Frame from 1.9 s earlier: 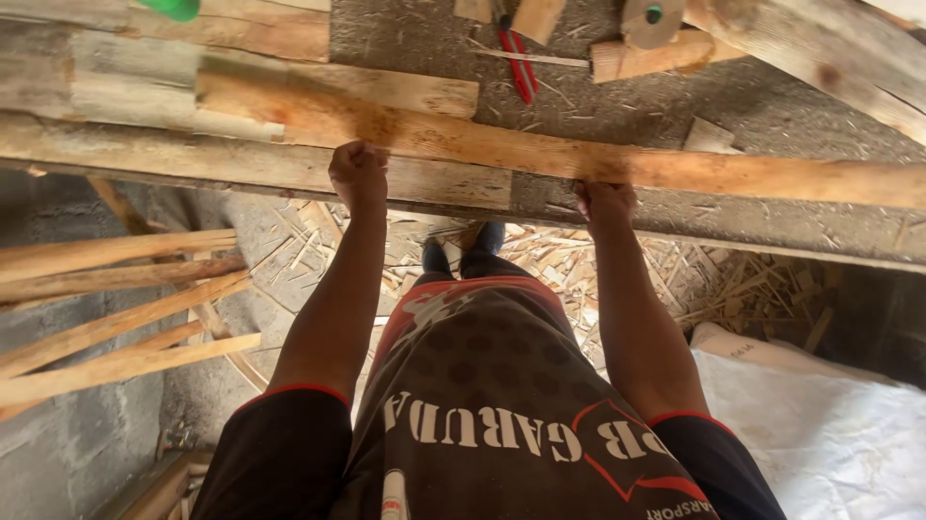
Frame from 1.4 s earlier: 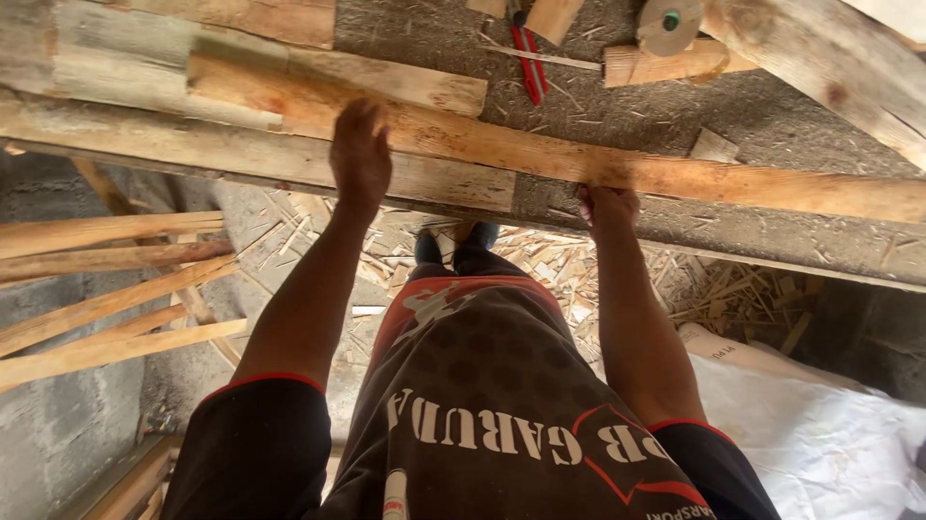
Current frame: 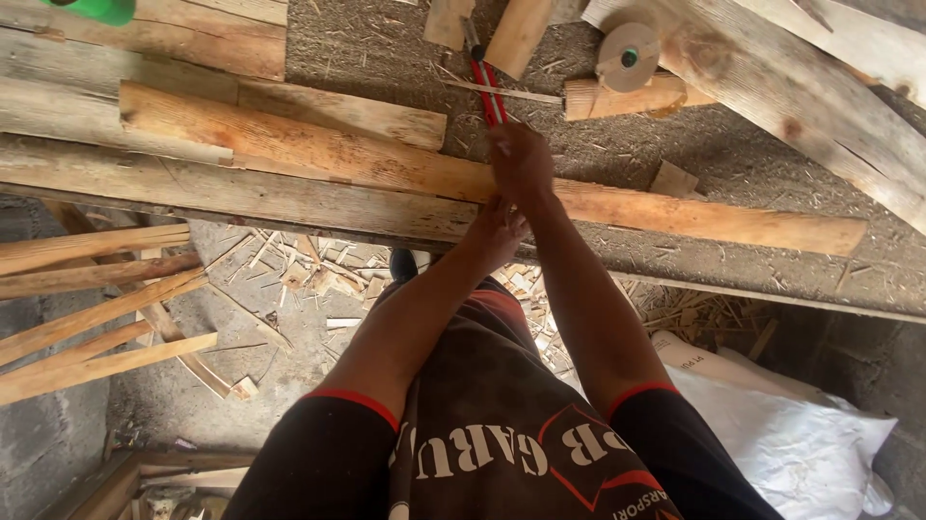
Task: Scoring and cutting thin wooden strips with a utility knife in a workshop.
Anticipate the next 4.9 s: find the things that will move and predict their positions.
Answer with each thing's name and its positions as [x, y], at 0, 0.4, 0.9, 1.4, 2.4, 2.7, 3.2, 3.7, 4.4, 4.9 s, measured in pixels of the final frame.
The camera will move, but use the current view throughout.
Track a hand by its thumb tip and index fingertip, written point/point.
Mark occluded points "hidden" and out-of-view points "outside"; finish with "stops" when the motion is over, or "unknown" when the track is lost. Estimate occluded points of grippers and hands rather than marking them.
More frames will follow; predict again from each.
long orange-brown wooden strip: [477, 181] [477, 180] [487, 174] [483, 172] [488, 187] [490, 184] [499, 190] [501, 190] [496, 184] [495, 183]
red utility knife: [485, 84] [472, 63] [474, 88] [489, 104] [556, 250] [561, 279] [549, 218] [545, 212] [550, 216] [545, 223]
thin pale wood sliver: [505, 92] [498, 95] [490, 99] [483, 102] [507, 111] stops
left hand: [519, 233]/[528, 217] [513, 234]/[526, 213] [505, 223]/[523, 197] [505, 217]/[522, 196] [506, 222]/[530, 207] [501, 224]/[531, 205] [505, 223]/[527, 211] stops
right hand: [495, 143]/[495, 136] [479, 96]/[492, 70] [497, 113]/[493, 88] [499, 129]/[515, 96] [546, 267]/[542, 252] [560, 302]/[575, 271] [547, 257]/[563, 211] [541, 250]/[559, 203] [556, 246]/[552, 206] [549, 258]/[552, 214]

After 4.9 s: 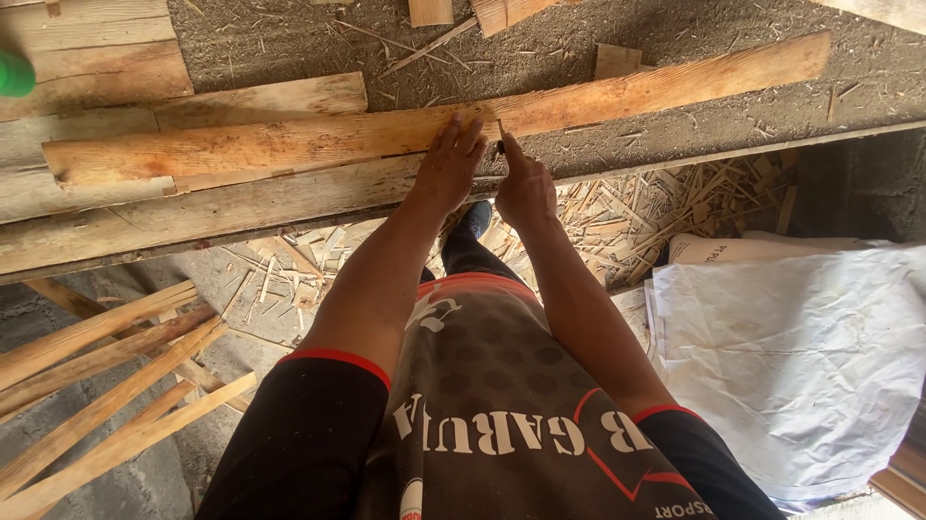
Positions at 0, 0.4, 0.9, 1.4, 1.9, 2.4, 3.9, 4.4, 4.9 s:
long orange-brown wooden strip: [443, 127] [449, 127] [449, 125] [445, 126] [440, 127] [434, 127] [431, 123] [442, 122] [454, 112]
red utility knife: [503, 147] [506, 157] [502, 171] [500, 129] [500, 127] [499, 121] [539, 167] [560, 142] [534, 108]
left hand: [464, 158]/[486, 137] [463, 160]/[485, 138] [465, 158]/[485, 140] [463, 155]/[484, 138] [459, 156]/[483, 137] [458, 156]/[483, 137] [466, 132]/[471, 120] [479, 119]/[491, 100] [499, 118]/[506, 97]
right hand: [520, 181]/[507, 135] [520, 189]/[507, 146] [511, 203]/[507, 162] [513, 150]/[504, 115] [515, 151]/[503, 116] [516, 146]/[502, 109] [547, 188]/[540, 160] [571, 163]/[566, 130] [551, 127]/[540, 96]

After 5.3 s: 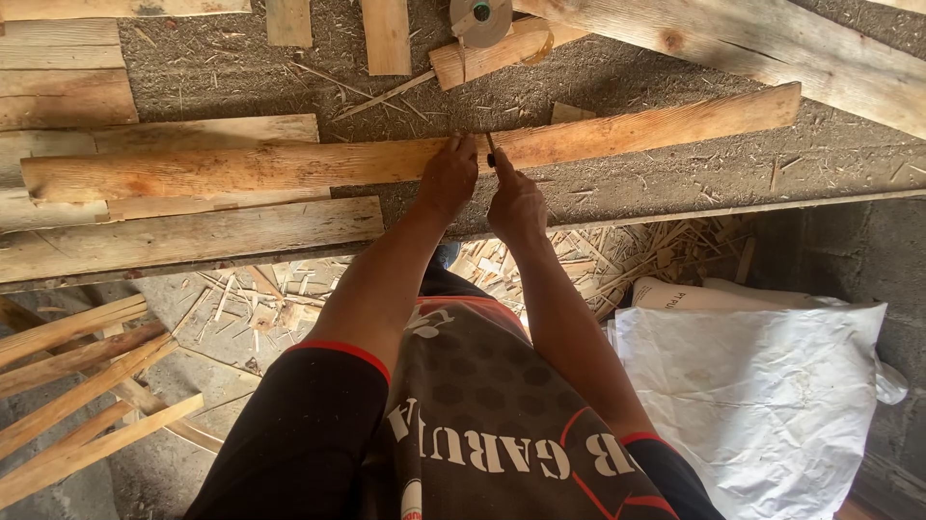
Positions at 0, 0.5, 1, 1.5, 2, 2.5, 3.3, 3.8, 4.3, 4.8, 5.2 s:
long orange-brown wooden strip: [420, 159] [408, 158] [409, 158] [417, 164] [416, 166] [415, 164] [399, 163] [409, 162] [413, 165] [412, 165] [406, 166]
red utility knife: [493, 159] [492, 160] [492, 181] [496, 203] [497, 176] [491, 166] [486, 164] [488, 189] [493, 201] [487, 164] [485, 163]
right hand: [509, 183]/[499, 146] [507, 187]/[492, 151] [508, 209]/[492, 173] [508, 231]/[494, 195] [509, 201]/[500, 169] [507, 191]/[497, 155] [501, 191]/[484, 153] [503, 218]/[487, 179] [507, 226]/[493, 190] [502, 188]/[493, 157] [501, 190]/[489, 153]

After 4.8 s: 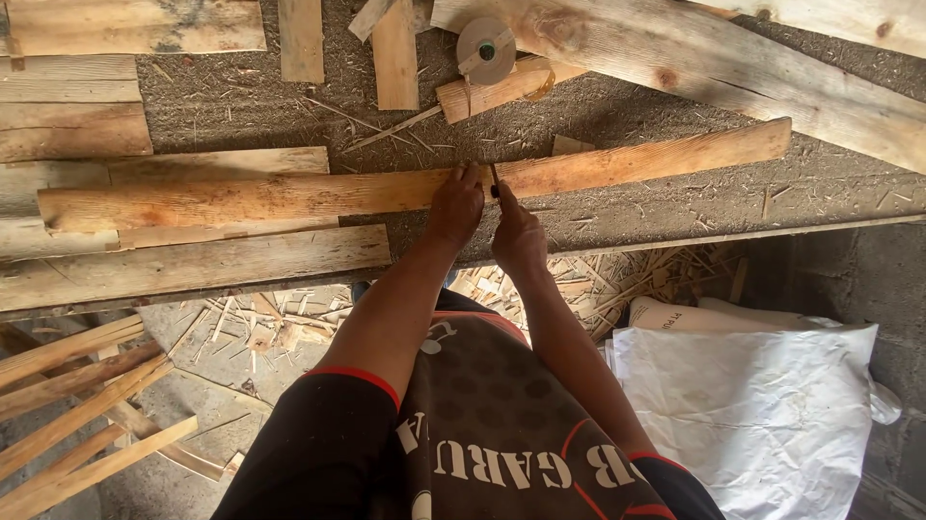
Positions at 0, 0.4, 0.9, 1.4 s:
red utility knife: [496, 189] [494, 188] [493, 200] [495, 216]
right hand: [510, 212]/[502, 182] [510, 214]/[498, 178] [510, 231]/[496, 190] [509, 248]/[494, 207]

